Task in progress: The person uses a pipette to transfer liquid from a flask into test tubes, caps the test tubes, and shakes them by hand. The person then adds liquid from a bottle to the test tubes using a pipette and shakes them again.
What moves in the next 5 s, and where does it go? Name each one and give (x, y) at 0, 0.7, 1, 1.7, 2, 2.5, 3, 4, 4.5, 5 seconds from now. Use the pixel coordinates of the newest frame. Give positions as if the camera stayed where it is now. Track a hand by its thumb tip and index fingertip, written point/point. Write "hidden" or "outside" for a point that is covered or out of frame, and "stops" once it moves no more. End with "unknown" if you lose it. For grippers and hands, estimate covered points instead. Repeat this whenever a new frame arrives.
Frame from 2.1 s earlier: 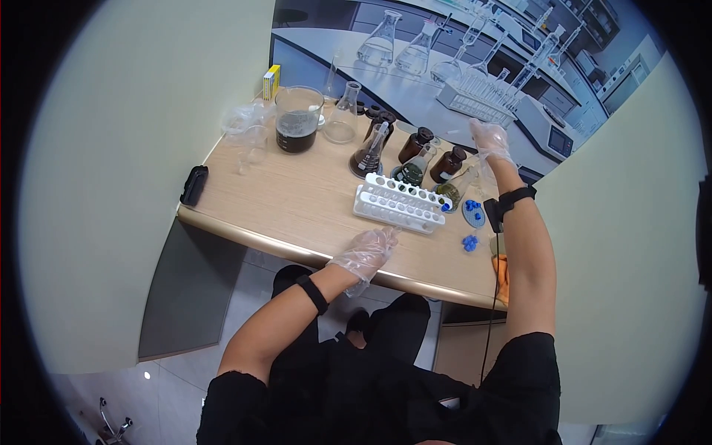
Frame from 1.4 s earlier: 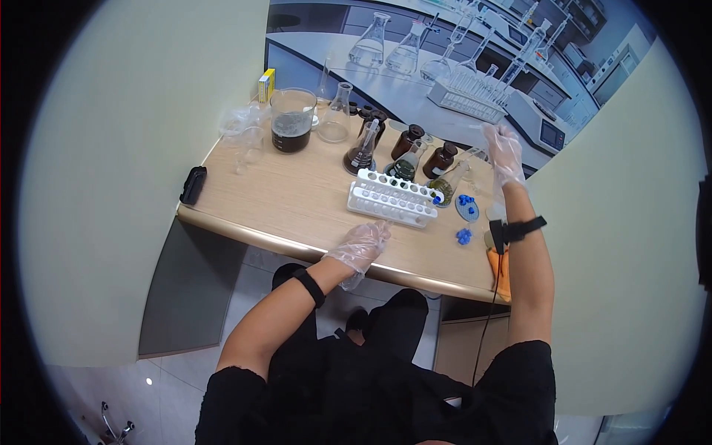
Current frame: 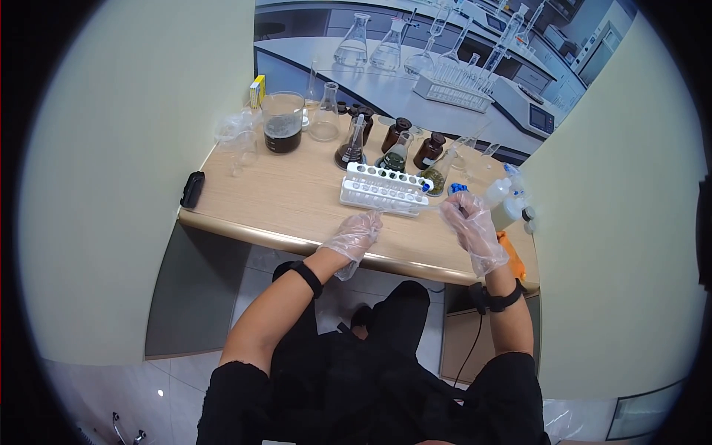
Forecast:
clear plastic pipette: (421, 208) (420, 208) (421, 207) (420, 203) (428, 152) (371, 103) (365, 114) (366, 112) (393, 100) (427, 120)
right hand: (445, 206)/(447, 209) (442, 207)/(447, 212) (444, 200)/(451, 217) (444, 195)/(451, 213) (449, 146)/(453, 157) (380, 85)/(389, 89) (372, 105)/(377, 107) (375, 101)/(382, 102) (405, 84)/(415, 101) (450, 108)/(452, 135)

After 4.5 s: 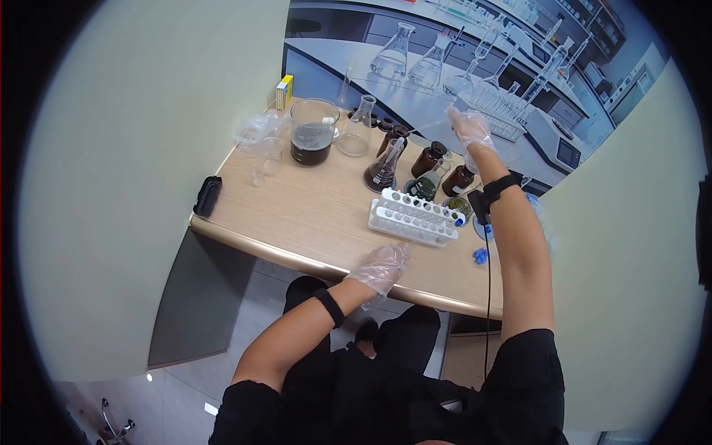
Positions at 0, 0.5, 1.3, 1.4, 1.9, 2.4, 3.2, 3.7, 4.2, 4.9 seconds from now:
clear plastic pipette: (434, 123) (472, 155) (454, 243) (453, 242) (451, 244) (450, 243) (450, 246) (489, 182) (454, 166) (447, 171)
right hand: (449, 110)/(455, 128) (499, 148)/(496, 174) (484, 234)/(488, 262) (481, 235)/(485, 260) (478, 241)/(483, 265) (479, 243)/(480, 255) (478, 248)/(480, 257) (516, 195)/(516, 204) (476, 162)/(477, 168) (450, 236)/(446, 234)

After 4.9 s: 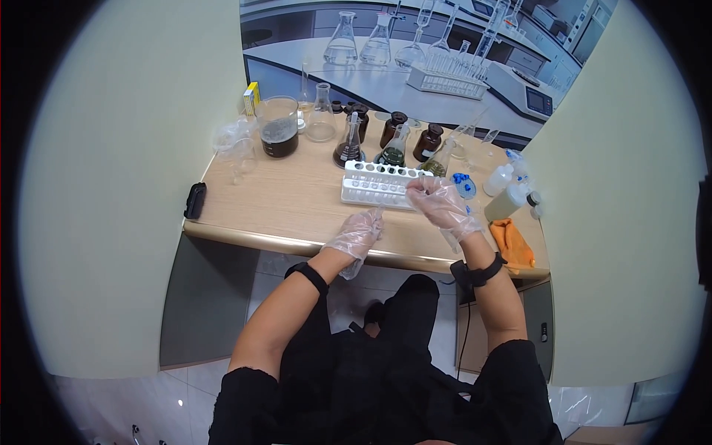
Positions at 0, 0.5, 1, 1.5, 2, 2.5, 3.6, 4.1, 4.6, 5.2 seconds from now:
clear test tube: (376, 215) (378, 215) (376, 215) (375, 216) (375, 216) (376, 216) (377, 216) (375, 217) (376, 219) (418, 189)
small blue test tube cap: hidden hidden hidden hidden (455, 214) (413, 206) (381, 205) (379, 207) (380, 209) (422, 181)
right hand: (410, 190)/(410, 191) (393, 224)/(389, 210) (466, 207)/(469, 206) (462, 213)/(464, 209) (459, 207)/(461, 208) (414, 207)/(417, 204) (387, 208)/(386, 204) (386, 210)/(383, 204) (382, 215)/(383, 208) (421, 179)/(422, 177)

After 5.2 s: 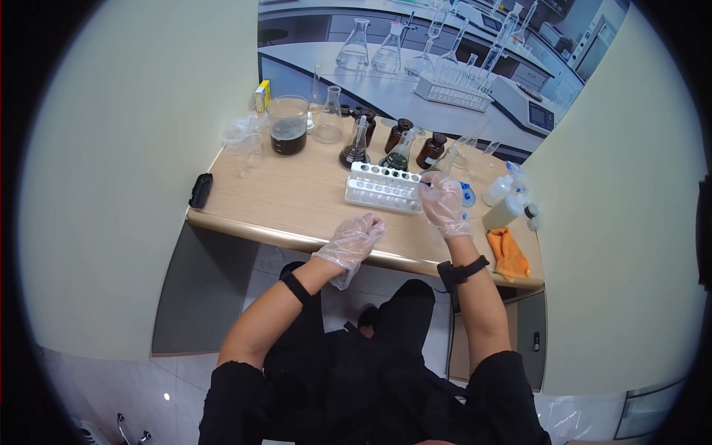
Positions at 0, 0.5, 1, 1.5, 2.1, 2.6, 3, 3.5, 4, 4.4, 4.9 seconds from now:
clear plastic pipette: (362, 129) (362, 129) (362, 129) (362, 129) (362, 129) (356, 131) (359, 132) (361, 133) (358, 132) (371, 115) (378, 114)
left hand: (382, 226)/(377, 226) (382, 231)/(377, 233) (380, 233)/(376, 235) (387, 224)/(389, 205) (375, 223)/(374, 221) stops
right hand: (424, 183)/(425, 181) (416, 188)/(421, 181) (412, 187)/(419, 178) (391, 212)/(394, 212) (373, 136)/(379, 140) (359, 118)/(369, 120) (359, 120)/(368, 124) (360, 122)/(370, 124) (360, 118)/(370, 122) (379, 99)/(391, 103) (388, 98)/(400, 107)

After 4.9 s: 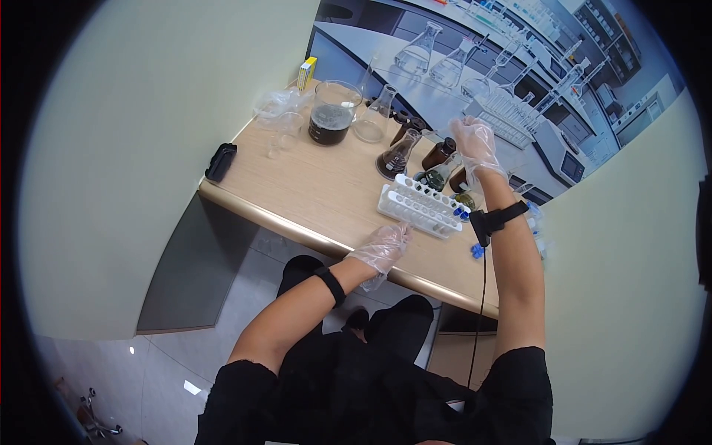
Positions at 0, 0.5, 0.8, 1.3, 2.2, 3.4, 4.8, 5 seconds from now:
clear plastic pipette: (437, 131) (438, 132) (438, 132) (453, 137) (464, 223) (454, 232) stops
right hand: (454, 119)/(461, 131) (456, 119)/(460, 131) (457, 122)/(460, 131) (473, 140)/(474, 140) (495, 222)/(490, 221) (481, 235)/(484, 249) (482, 240)/(480, 250) (478, 237)/(480, 253)

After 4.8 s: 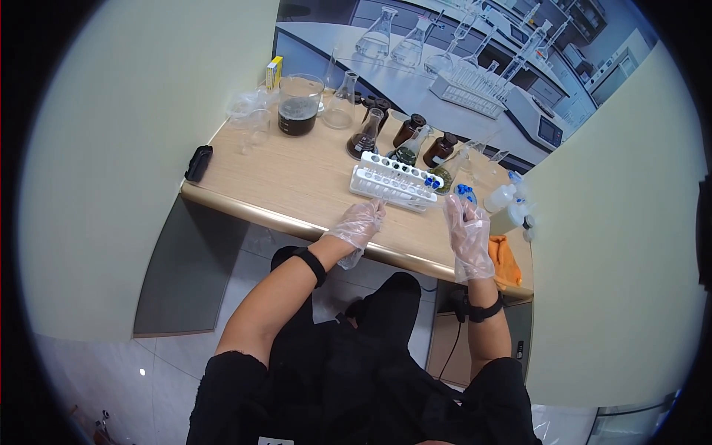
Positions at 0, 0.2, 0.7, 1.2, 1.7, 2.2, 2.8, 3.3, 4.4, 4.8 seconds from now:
clear plastic pipette: (424, 199) (423, 198) (475, 139) (461, 137) (454, 137) (458, 138) (480, 153) (450, 201) (435, 206) (436, 204)
left hand: (381, 211)/(378, 217) (380, 212)/(378, 218) (382, 211)/(380, 218) (380, 212)/(378, 216) (382, 211)/(379, 214) (382, 213)/(379, 216) (392, 215)/(389, 222) (394, 217)/(392, 220) stops
right hand: (451, 202)/(452, 213) (447, 200)/(452, 216) (504, 137)/(504, 153) (465, 128)/(475, 135) (458, 133)/(463, 138) (463, 132)/(470, 140) (502, 153)/(500, 170) (474, 190)/(469, 203) (459, 211)/(461, 211) (460, 205)/(461, 210)

